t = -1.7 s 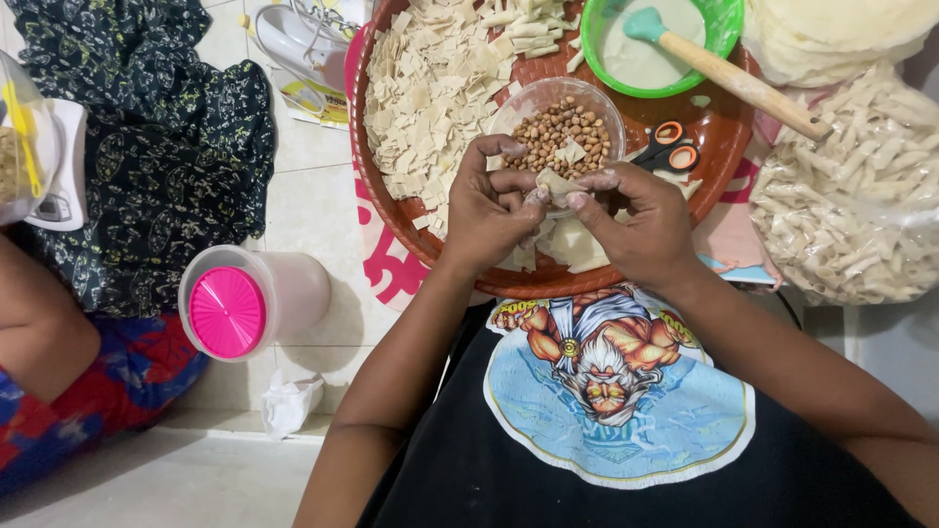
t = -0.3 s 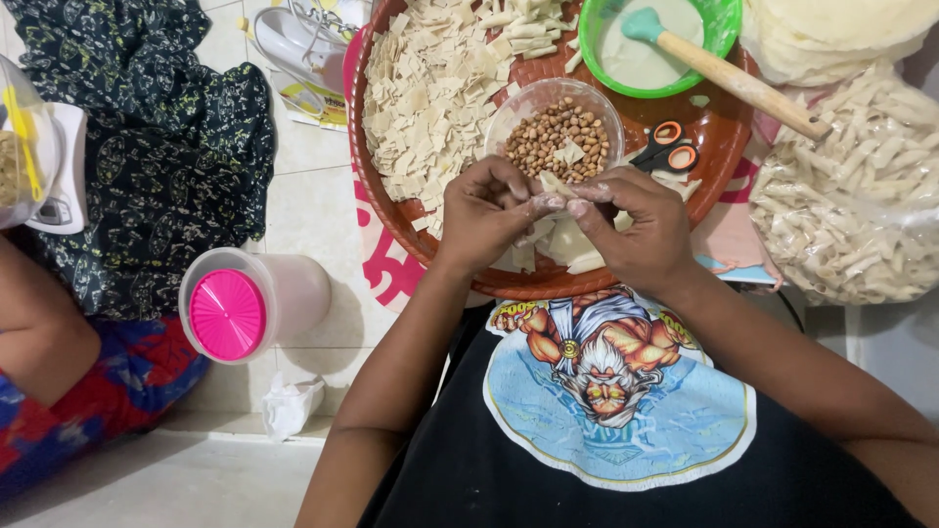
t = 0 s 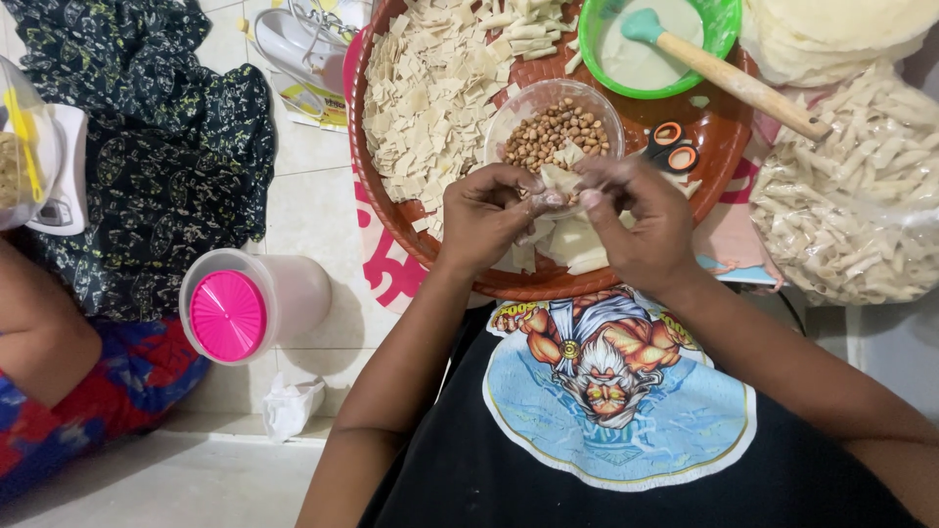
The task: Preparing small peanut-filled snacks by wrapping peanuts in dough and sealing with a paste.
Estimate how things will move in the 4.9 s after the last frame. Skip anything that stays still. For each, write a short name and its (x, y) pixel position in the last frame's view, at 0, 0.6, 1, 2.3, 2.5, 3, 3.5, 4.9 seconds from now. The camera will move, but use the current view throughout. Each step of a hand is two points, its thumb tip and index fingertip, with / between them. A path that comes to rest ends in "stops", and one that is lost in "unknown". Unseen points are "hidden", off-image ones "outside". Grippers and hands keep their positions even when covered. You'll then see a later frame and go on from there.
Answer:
silicone brush with teal head and wooden handle: (726, 75) (726, 75) (723, 74) (856, 29) (858, 14) (678, 89) (694, 181) (721, 178)
green bowl of white paste: (660, 29) (660, 29) (660, 29) (660, 29) (660, 29) (662, 11) (671, 115) (678, 107)
small dough wrapper piece: (559, 180) (536, 160) (522, 148) (640, 24) (621, 31) (597, 35) (601, 43) (538, 106)
left hand: (544, 197)/(528, 186) (527, 177)/(499, 170) (517, 170)/(482, 165) (642, 40)/(618, 18) (631, 43)/(610, 19) (601, 48)/(578, 27) (593, 65)/(573, 40) (520, 125)/(496, 113)
right hand: (589, 187)/(581, 165) (683, 149)/(716, 111) (711, 99)/(750, 52) (933, 33)/(908, 15) outside/(924, 11) (662, 99)/(675, 50) (670, 181)/(695, 120) (686, 256)/(670, 256)

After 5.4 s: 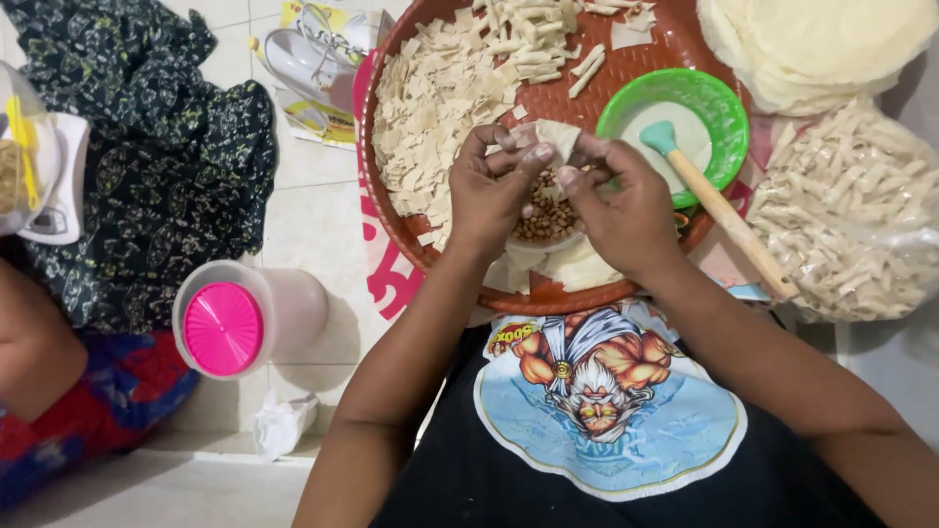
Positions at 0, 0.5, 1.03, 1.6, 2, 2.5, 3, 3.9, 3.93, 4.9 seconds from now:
small dough wrapper piece: (556, 139) (591, 133) (587, 137) (579, 153) (579, 150) (578, 152) (568, 151) stops
left hand: (537, 153)/(502, 148) (573, 147)/(540, 137) (566, 147)/(536, 143) (574, 165)/(534, 162) (573, 172)/(558, 167) (572, 168)/(546, 146) (563, 168)/(549, 163) (566, 174)/(535, 157) (566, 175)/(535, 158) (562, 176)/(553, 165)
right hand: (568, 173)/(583, 136) (604, 176)/(587, 128) (609, 179)/(598, 137) (597, 182)/(586, 166) (590, 188)/(581, 161) (591, 185)/(582, 154) (589, 190)/(577, 148) (597, 191)/(582, 150) (597, 191)/(582, 151) (599, 192)/(590, 151)

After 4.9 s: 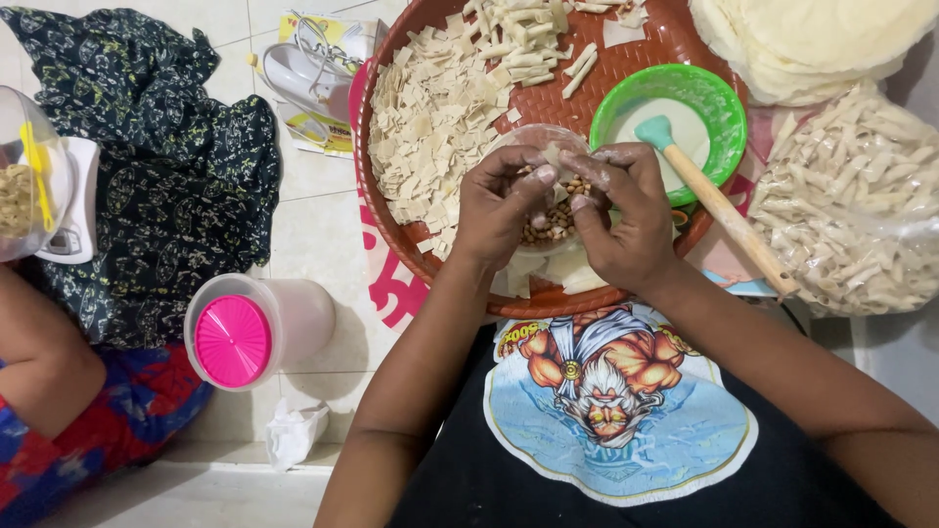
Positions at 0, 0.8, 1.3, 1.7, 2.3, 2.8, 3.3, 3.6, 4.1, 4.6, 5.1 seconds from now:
small dough wrapper piece: (552, 154) (540, 165) (539, 161) (552, 162) (562, 157) (572, 177) (577, 177) (575, 165) (578, 176) (592, 163) (578, 163)
left hand: (546, 176)/(538, 165) (555, 181)/(528, 159) (552, 174)/(541, 156) (554, 183)/(543, 159) (557, 181)/(543, 159) (573, 196)/(562, 166) (576, 194)/(570, 170) (573, 181)/(561, 163) (575, 180)/(564, 170) (576, 179)/(573, 166) (577, 172)/(568, 150)
right hand: (581, 191)/(568, 150) (588, 188)/(590, 137) (581, 187)/(567, 157) (586, 181)/(571, 148) (586, 176)/(573, 146) (593, 173)/(588, 162) (593, 174)/(598, 165) (607, 175)/(585, 159) (574, 186)/(581, 160) (590, 170)/(592, 154) (596, 172)/(584, 156)

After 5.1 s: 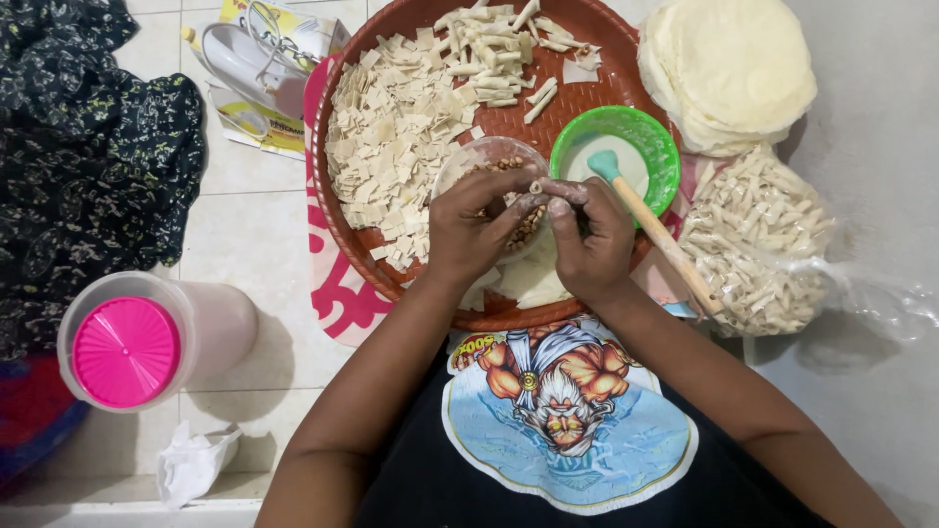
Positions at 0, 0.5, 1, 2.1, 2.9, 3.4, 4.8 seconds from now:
clear plastic tub of peanuts: (493, 198) (493, 198) (493, 198) (493, 198) (493, 198) (485, 214) (478, 150)
small dough wrapper piece: (537, 188) (530, 186) (502, 155) (489, 101) (494, 112) (494, 112) hidden
left hand: (536, 196)/(532, 174) (535, 198)/(526, 191) (509, 169)/(498, 166) (486, 103)/(474, 56) (467, 141)/(471, 127) (434, 219)/(436, 168) (501, 288)/(505, 261)
right hand: (558, 197)/(545, 182) (562, 200)/(570, 175) (564, 202)/(580, 176) (556, 209)/(565, 182) (558, 201)/(565, 177) (538, 203)/(549, 182) (601, 241)/(615, 223)

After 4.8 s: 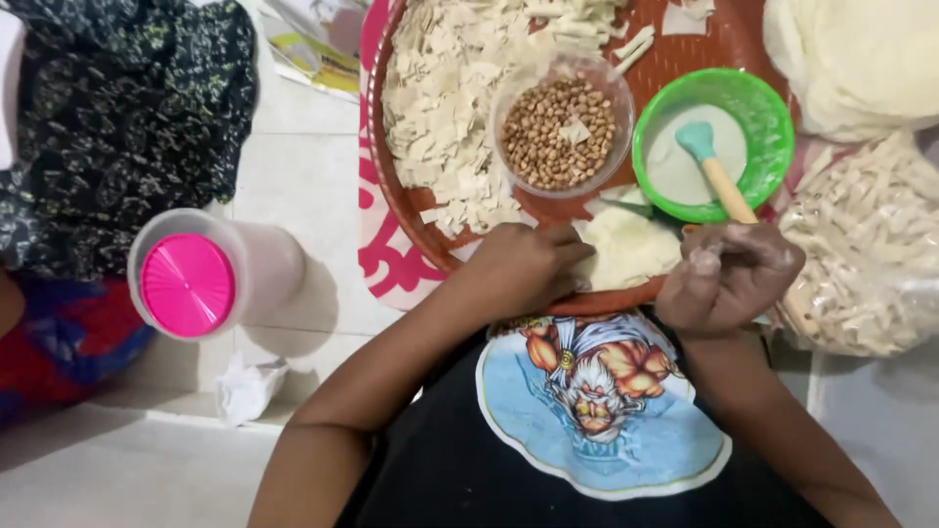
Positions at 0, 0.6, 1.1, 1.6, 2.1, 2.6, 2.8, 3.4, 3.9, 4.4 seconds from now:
small dough wrapper piece: hidden (605, 208) (587, 212) (528, 116) (525, 100) (530, 103) (538, 111) stops
left hand: (575, 278)/(584, 248) (582, 224)/(594, 218) (575, 217)/(580, 210) (515, 117)/(521, 116) (514, 107)/(508, 101) (521, 115)/(515, 107) (527, 117)/(521, 111) (501, 98)/(519, 102) (496, 101)/(517, 100) (538, 142)/(519, 97)
right hand: (715, 254)/(737, 234) (656, 218)/(667, 179) (616, 217)/(620, 206) (576, 158)/(575, 147) (579, 136)/(574, 120) (568, 123)/(574, 100) (557, 136)/(563, 117) (556, 146)/(558, 122) (560, 136)/(559, 120) (569, 129)/(571, 114)

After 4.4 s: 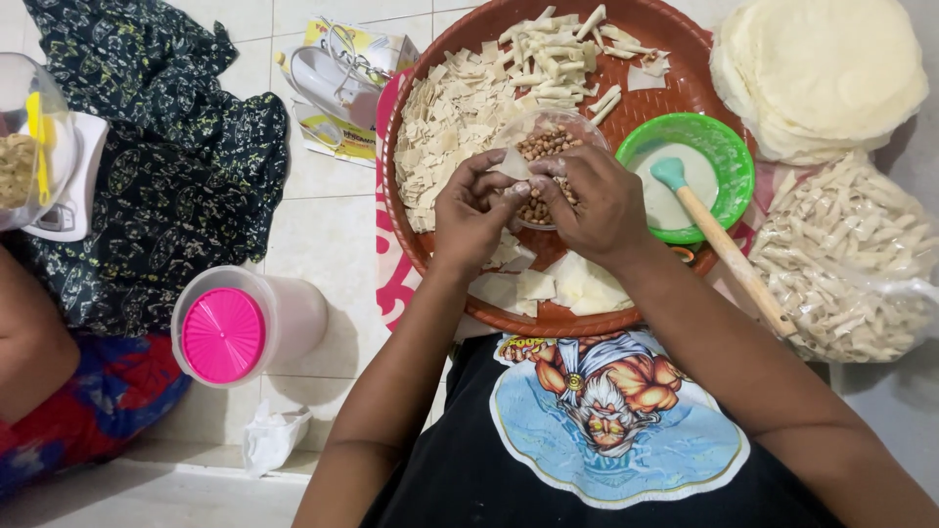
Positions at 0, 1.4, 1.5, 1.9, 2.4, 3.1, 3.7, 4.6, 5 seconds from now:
silicone brush with teal head and wooden handle: (719, 239) (719, 239) (719, 239) (719, 239) (719, 239) (719, 239) (719, 239) (834, 219) (864, 208)
small dough wrapper piece: (512, 164) (522, 171) (523, 171) (521, 172) (513, 174) (518, 169) (522, 173) (659, 164) (656, 161)
left hand: (520, 192)/(500, 158) (509, 187)/(483, 150) (509, 186)/(481, 154) (514, 187)/(479, 161) (520, 189)/(496, 189) (513, 185)/(494, 166) (507, 187)/(487, 161) (637, 187)/(649, 138) (638, 185)/(648, 131)
right hand: (535, 176)/(536, 164) (535, 185)/(531, 160) (530, 187)/(535, 169) (533, 182)/(533, 170) (537, 189)/(527, 177) (545, 190)/(530, 169) (589, 259)/(590, 216) (885, 228)/(873, 211) outside

